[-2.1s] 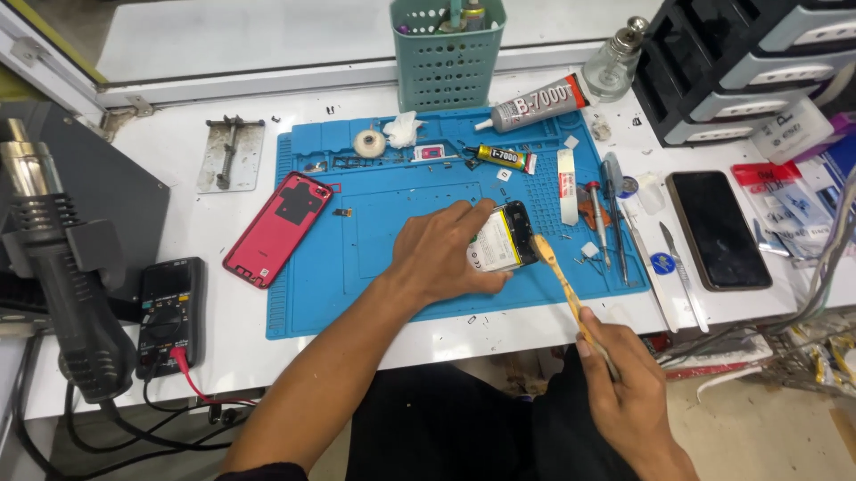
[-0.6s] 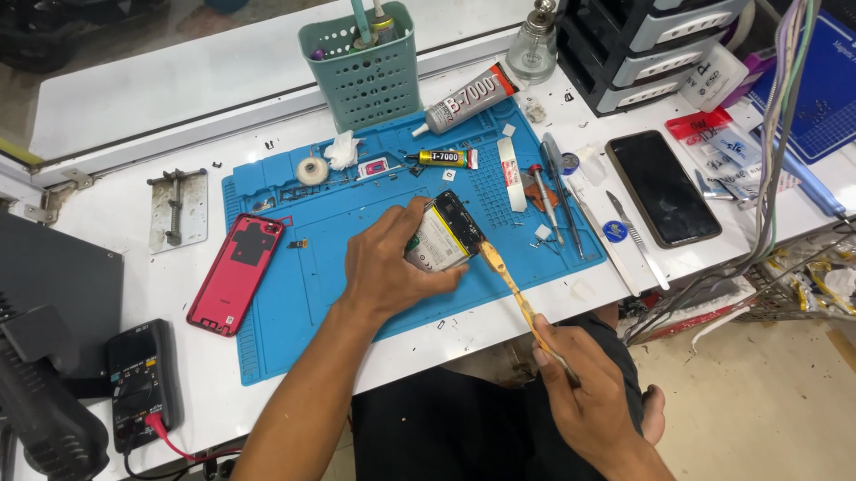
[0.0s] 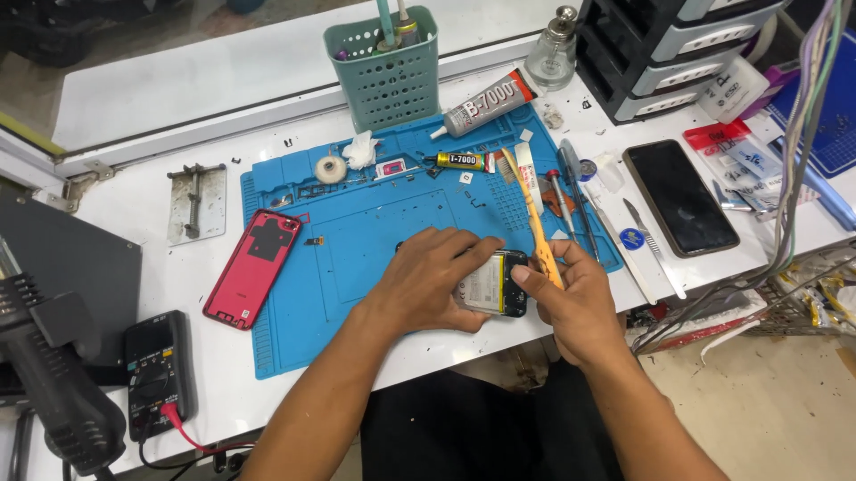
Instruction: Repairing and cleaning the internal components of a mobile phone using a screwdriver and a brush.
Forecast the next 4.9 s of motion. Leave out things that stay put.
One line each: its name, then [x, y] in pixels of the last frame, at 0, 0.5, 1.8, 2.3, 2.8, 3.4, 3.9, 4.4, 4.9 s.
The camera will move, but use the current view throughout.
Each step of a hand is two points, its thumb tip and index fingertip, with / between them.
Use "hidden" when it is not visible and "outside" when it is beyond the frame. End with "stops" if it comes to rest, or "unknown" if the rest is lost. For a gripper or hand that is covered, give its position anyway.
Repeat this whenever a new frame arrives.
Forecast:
opened smartphone with exposed battery: [471, 279] [497, 220] [451, 265] [470, 277] [464, 278] [460, 278] [461, 275] [451, 271] [448, 279]
yellow-orange toothbrush: [532, 220] [626, 222] [552, 268] [519, 259] [503, 276] [506, 268] [513, 271] [509, 265] [486, 258]
left hand: [489, 311]/[504, 242] [498, 273]/[404, 165] [452, 243]/[480, 223] [478, 259]/[496, 236] [475, 263]/[489, 243] [460, 279]/[487, 254] [457, 275]/[489, 255] [441, 256]/[481, 234] [437, 260]/[497, 232]
right hand: [519, 271]/[531, 257] [550, 252]/[571, 262] [562, 320]/[569, 281] [543, 310]/[538, 270] [533, 325]/[521, 282] [533, 308]/[521, 271] [541, 317]/[529, 277] [530, 313]/[527, 268] [505, 310]/[505, 265]

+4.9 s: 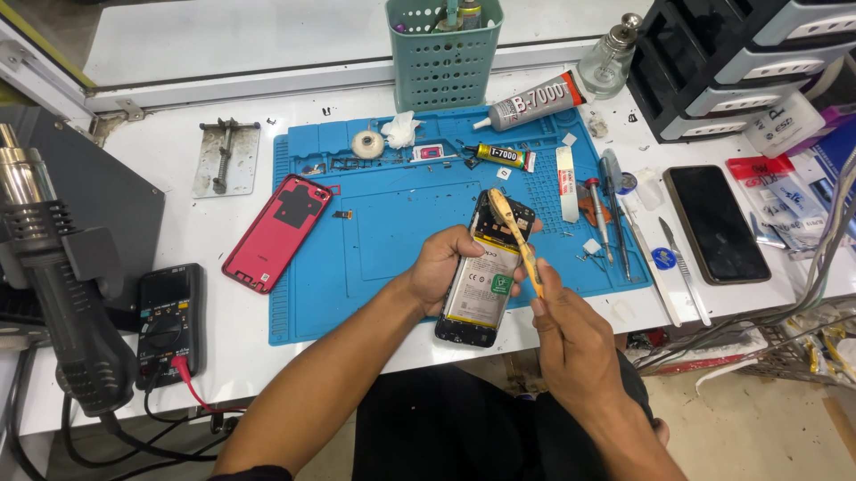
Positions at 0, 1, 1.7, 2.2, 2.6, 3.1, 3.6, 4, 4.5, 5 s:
opened smartphone with exposed battery: [484, 270] [487, 278] [489, 279] [488, 279] [490, 281] [485, 281] [486, 287] [490, 290] [490, 289] [475, 260]
yellow-orange toothbrush: [526, 254] [515, 285] [519, 286] [521, 286] [540, 277] [565, 282] [560, 286] [562, 289] [563, 287] [610, 235]
left hand: [478, 249]/[540, 229] [473, 263]/[556, 241] [475, 262]/[556, 244] [474, 261]/[556, 245] [475, 263]/[554, 247] [486, 214]/[543, 247] [503, 217]/[534, 253] [518, 243]/[535, 257] [521, 264]/[536, 263] [475, 205]/[518, 207]
right hand: [538, 309]/[545, 263] [534, 339]/[536, 295] [537, 341]/[537, 296] [537, 343]/[538, 294] [556, 330]/[559, 286] [572, 337]/[580, 289] [566, 338]/[574, 291] [569, 340]/[577, 293] [570, 343]/[577, 295] [606, 279]/[622, 238]

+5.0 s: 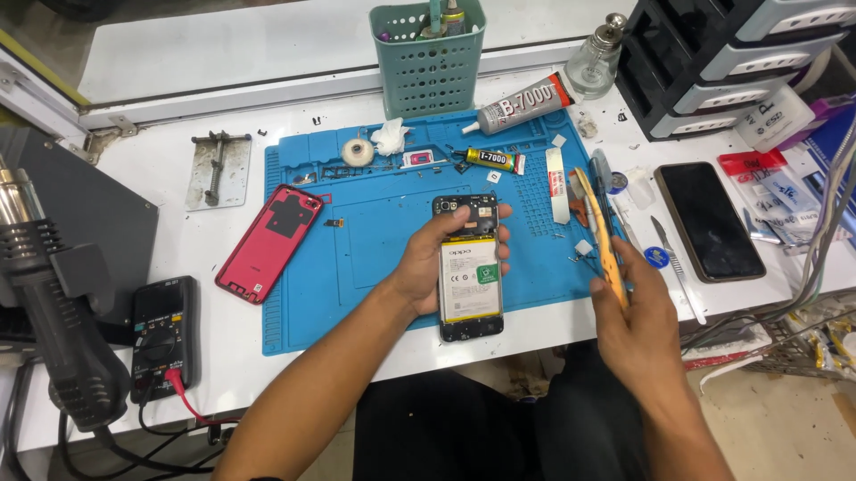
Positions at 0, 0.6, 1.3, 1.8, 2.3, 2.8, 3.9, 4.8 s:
opened smartphone with exposed battery: [468, 267] [462, 256] [524, 243] [493, 256] [451, 233] [454, 234] [458, 232] [462, 232]
yellow-orange toothbrush: [602, 239] [548, 177] stops
small white tissue wad: [639, 186] [639, 186] [639, 186] [639, 186] [639, 186] hidden [667, 129] [635, 0]
left hand: [466, 212]/[509, 212] [449, 247]/[467, 196] [472, 219]/[502, 209] [447, 198]/[525, 208] [408, 179]/[477, 187] [414, 179]/[484, 189] [429, 182]/[487, 188] [435, 185]/[493, 189]
right hand: [601, 283]/[617, 241] [491, 278]/[490, 238] [544, 295]/[537, 255] [514, 303]/[494, 268] [503, 336]/[494, 304] [672, 165]/[658, 152] [675, 134]/[676, 124] outside

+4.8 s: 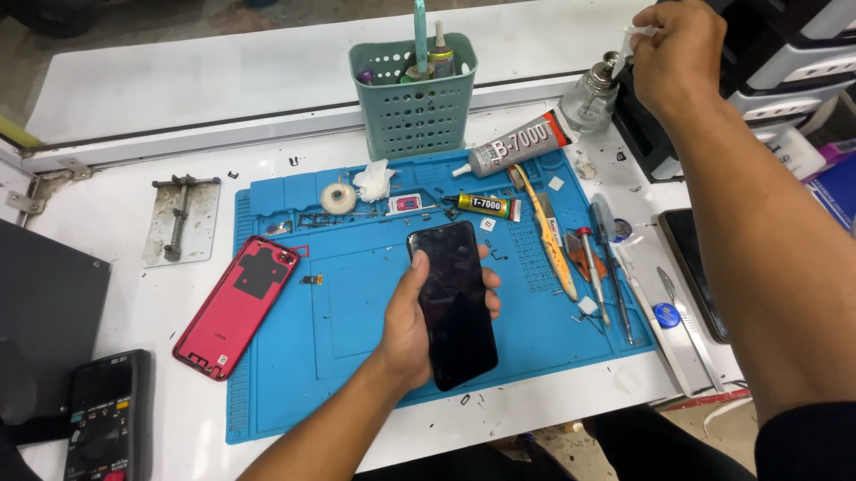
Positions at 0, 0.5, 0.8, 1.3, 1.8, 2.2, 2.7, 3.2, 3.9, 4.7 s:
opened smartphone with exposed battery: [452, 305] [454, 302] [455, 304] [454, 305] [449, 310] [463, 322] [466, 322] [481, 342] [467, 331] [472, 340]
small white tissue wad: [631, 39] [615, 63] [606, 69] [619, 47] [610, 177] [482, 380] [470, 342] [480, 307] [442, 334] [446, 358]
left hand: [421, 253]/[486, 253] [423, 253]/[488, 251] [424, 256]/[488, 251] [425, 255]/[488, 253] [411, 254]/[484, 259] [410, 260]/[506, 273] [422, 260]/[506, 279] [441, 275]/[508, 288] [427, 265]/[507, 288] [444, 279]/[519, 304]
right hand: [645, 34]/[634, 29] [634, 67]/[616, 73] [628, 72]/[609, 68] [637, 41]/[623, 43] [603, 187]/[605, 161] [492, 386]/[488, 378] [484, 374]/[465, 354] [490, 362]/[474, 319] [471, 393]/[447, 350] [475, 408]/[445, 369]

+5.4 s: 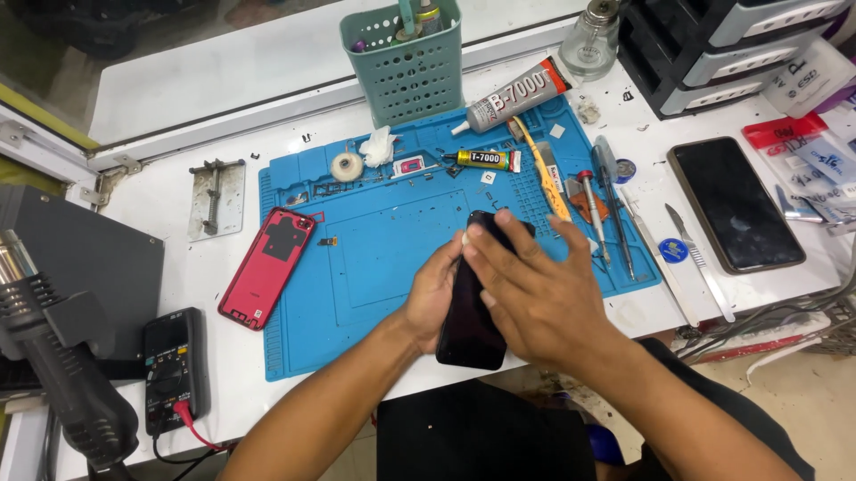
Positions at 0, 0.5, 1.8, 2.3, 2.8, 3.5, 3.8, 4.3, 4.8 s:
opened smartphone with exposed battery: [487, 290] [475, 279] [480, 284] [472, 278] [466, 277] [465, 277] [463, 280] [464, 281] [476, 292]
small white tissue wad: [465, 239] [453, 249] [455, 231] [478, 209] [487, 206] [494, 207] [496, 214] [498, 220] [472, 230]
left hand: [462, 231]/[505, 261] [448, 223]/[514, 237] [455, 226]/[510, 233] [441, 223]/[492, 233] [435, 222]/[494, 241] [433, 225]/[491, 241] [427, 234]/[501, 244] [442, 241]/[500, 232] [460, 246]/[518, 241]
right hand: [485, 290]/[466, 246] [473, 301]/[453, 260] [471, 281]/[454, 237] [491, 264]/[475, 220] [499, 261]/[484, 217] [502, 269]/[492, 219] [502, 276]/[494, 226] [501, 285]/[495, 230] [478, 297]/[470, 238]

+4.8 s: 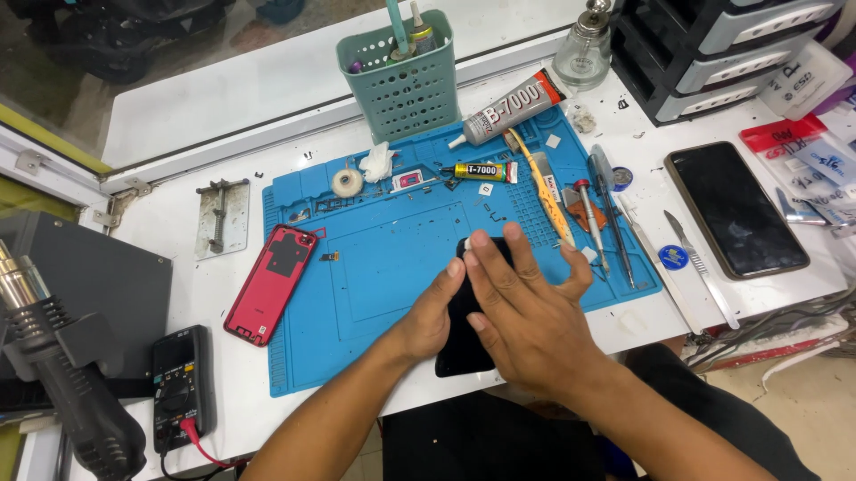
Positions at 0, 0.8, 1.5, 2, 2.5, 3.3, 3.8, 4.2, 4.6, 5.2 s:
opened smartphone with exposed battery: [475, 306] [467, 294] [468, 296] [465, 289] [459, 282] [476, 291] [483, 306] [478, 300] [467, 287] [466, 288]
small white tissue wad: [468, 244] [484, 244] [494, 230] [472, 264] [461, 288] [485, 263] [499, 234] [506, 241] [492, 272] [489, 277]
left hand: [457, 261]/[515, 254] [433, 245]/[488, 233] [435, 243]/[492, 234] [429, 232]/[509, 236] [423, 233]/[499, 236] [446, 238]/[513, 252] [458, 254]/[521, 276] [452, 245]/[516, 273] [434, 226]/[504, 236] [431, 230]/[503, 238]
right hand: [476, 311]/[467, 252] [489, 311]/[483, 254] [502, 292]/[496, 235] [488, 320]/[472, 271] [483, 322]/[458, 299] [493, 267]/[489, 269] [512, 232]/[503, 235] [516, 241]/[510, 240] [498, 269]/[490, 275] [495, 275]/[485, 279]

